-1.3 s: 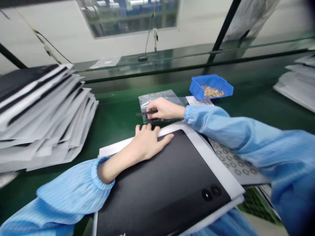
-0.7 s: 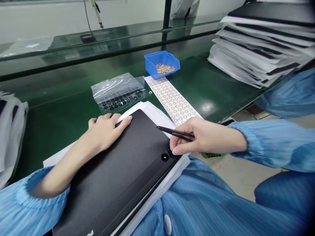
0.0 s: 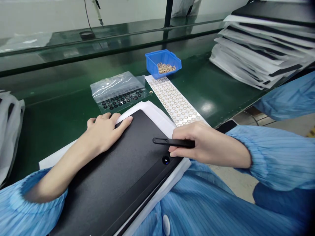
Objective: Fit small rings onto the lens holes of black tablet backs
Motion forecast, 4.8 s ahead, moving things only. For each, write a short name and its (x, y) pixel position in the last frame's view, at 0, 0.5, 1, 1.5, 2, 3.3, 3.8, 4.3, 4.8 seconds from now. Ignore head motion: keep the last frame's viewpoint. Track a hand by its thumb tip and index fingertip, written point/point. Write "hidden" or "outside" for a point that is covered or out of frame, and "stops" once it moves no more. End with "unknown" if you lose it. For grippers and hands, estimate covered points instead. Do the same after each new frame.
black tweezers: (174, 142) (218, 137) (213, 138) (214, 141) (211, 138) (201, 127) (160, 75) (162, 71) (168, 111)
black tablet back with white sheet: (118, 178) (118, 178) (118, 178) (118, 178) (118, 178) (118, 178) (118, 178) (118, 178) (126, 169)
left hand: (129, 118)/(122, 119) (167, 186)/(176, 162) (164, 178)/(176, 157) (163, 177)/(175, 157) (170, 184)/(175, 159) (169, 182)/(177, 164) (172, 178)/(177, 163) (168, 171)/(169, 149) (138, 124)/(125, 107)
right hand: (171, 152)/(174, 155) (188, 141)/(186, 147) (180, 142)/(184, 147) (181, 144)/(184, 149) (179, 145)/(184, 150) (180, 139)/(182, 144) (145, 83)/(152, 87) (150, 80)/(154, 87) (159, 118)/(169, 122)

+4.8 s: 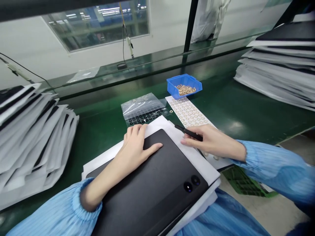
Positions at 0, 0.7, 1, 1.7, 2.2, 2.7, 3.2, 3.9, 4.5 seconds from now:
black tweezers: (189, 133) (187, 126) (188, 122) (190, 112) (223, 110) (231, 138) (236, 145) (246, 157) (248, 157)
black tablet back with white sheet: (148, 186) (151, 186) (152, 178) (110, 144) (96, 132) stops
small gold adhesive ring: hidden hidden hidden hidden hidden hidden (211, 151) (210, 170) (210, 170)
small black lens ring: (195, 180) (203, 189) (201, 174) hidden hidden hidden hidden hidden hidden
left hand: (160, 142)/(148, 126) (149, 132)/(141, 136) (133, 143)/(124, 144) unknown
right hand: (180, 139)/(190, 143) (174, 139)/(182, 141) unknown

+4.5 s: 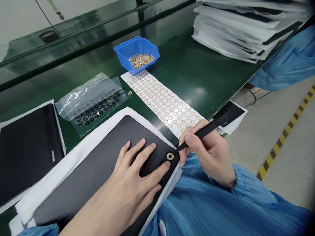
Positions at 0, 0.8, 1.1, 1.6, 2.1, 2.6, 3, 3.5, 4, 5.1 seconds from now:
black tweezers: (202, 132) (215, 138) (215, 138) (223, 132) (134, 27) (87, 106) (83, 121) (80, 121) (127, 122) (180, 152)
small gold adhesive ring: (170, 156) (169, 153) (169, 152) (174, 164) hidden hidden hidden hidden hidden hidden
small black lens ring: hidden hidden hidden hidden hidden hidden hidden hidden (126, 139) (167, 155)
left hand: (151, 178)/(170, 165) (166, 176)/(172, 156) (168, 173)/(171, 152) (156, 178)/(159, 152) (163, 184)/(161, 153) (138, 150)/(125, 127) (115, 132)/(106, 132) (115, 131)/(104, 130) (115, 132)/(105, 124) (143, 161)/(146, 139)
right hand: (185, 135)/(188, 140) (187, 143)/(190, 145) (186, 144)/(190, 144) (199, 139)/(198, 142) (129, 35)/(130, 35) (91, 108)/(93, 110) (87, 125)/(85, 126) (85, 124)/(85, 125) (124, 141)/(130, 140) (170, 154)/(180, 160)

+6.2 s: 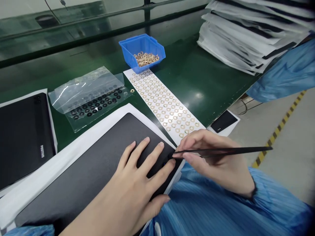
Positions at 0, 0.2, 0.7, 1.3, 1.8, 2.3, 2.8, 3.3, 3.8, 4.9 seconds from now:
black tweezers: (222, 151) (221, 151) (220, 149) (214, 143) (211, 138) (207, 137) (208, 136) (218, 137) (64, 96) (131, 80)
left hand: (163, 187)/(177, 160) (166, 190)/(175, 162) (167, 190)/(176, 162) (167, 189)/(175, 162) (169, 190)/(177, 164) (167, 189)/(176, 164) (171, 191)/(177, 167) (169, 191)/(180, 171) (168, 202)/(177, 176) (171, 201)/(177, 172)
right hand: (181, 153)/(185, 153) (180, 151)/(187, 156) (178, 150)/(186, 155) (177, 151)/(187, 156) (180, 152)/(185, 151) (178, 154)/(180, 151) (181, 152)/(183, 151) (188, 155)/(190, 151) (59, 116)/(65, 112) (122, 92)/(128, 89)

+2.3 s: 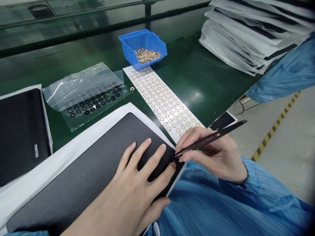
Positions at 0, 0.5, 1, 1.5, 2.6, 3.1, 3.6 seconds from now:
black tweezers: (211, 138) (212, 138) (224, 139) (59, 93) (131, 78) (143, 69) (170, 126)
black tablet back with white sheet: (97, 182) (97, 182) (97, 182) (97, 182) (97, 182) (97, 182) (110, 198)
left hand: (168, 191)/(178, 166) (172, 194)/(178, 168) (170, 193)/(181, 173) (169, 205)/(178, 177) (172, 204)/(178, 174) (171, 203)/(178, 173) (126, 136)/(118, 117)
right hand: (180, 155)/(183, 153) (183, 154)/(186, 153) (191, 157)/(194, 153) (54, 114)/(61, 110) (121, 90)/(128, 87) (127, 64)/(134, 79) (156, 133)/(164, 134)

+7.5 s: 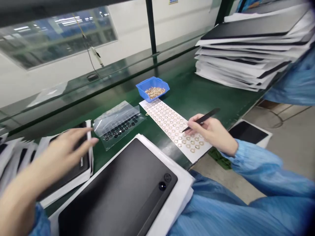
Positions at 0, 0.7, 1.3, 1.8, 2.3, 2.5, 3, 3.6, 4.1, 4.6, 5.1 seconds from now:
black tweezers: (202, 119) (198, 132) (185, 155) (186, 155) (198, 158) (198, 157) (198, 161) (179, 70) (143, 75) (113, 134) (111, 134)
small gold adhesive ring: hidden (178, 145) (166, 177) (166, 178) (166, 175) (167, 175) (165, 177) (161, 100) hidden hidden hidden
left hand: (93, 143)/(92, 136) (157, 172)/(161, 158) (159, 173)/(161, 158) (159, 172)/(161, 157) (161, 197)/(170, 178) (159, 197)/(170, 178) (157, 190)/(166, 177) (157, 185)/(163, 173) (155, 180)/(156, 164) (134, 149)/(122, 144) (133, 148)/(123, 144)
right hand: (186, 122)/(188, 125) (186, 132)/(190, 135) (174, 157)/(178, 162) (173, 158)/(178, 162) (178, 165)/(178, 168) (179, 165)/(180, 170) (177, 169)/(178, 167) (164, 82)/(164, 83) (141, 83)/(142, 85) (116, 138)/(114, 138) (115, 137)/(115, 138)

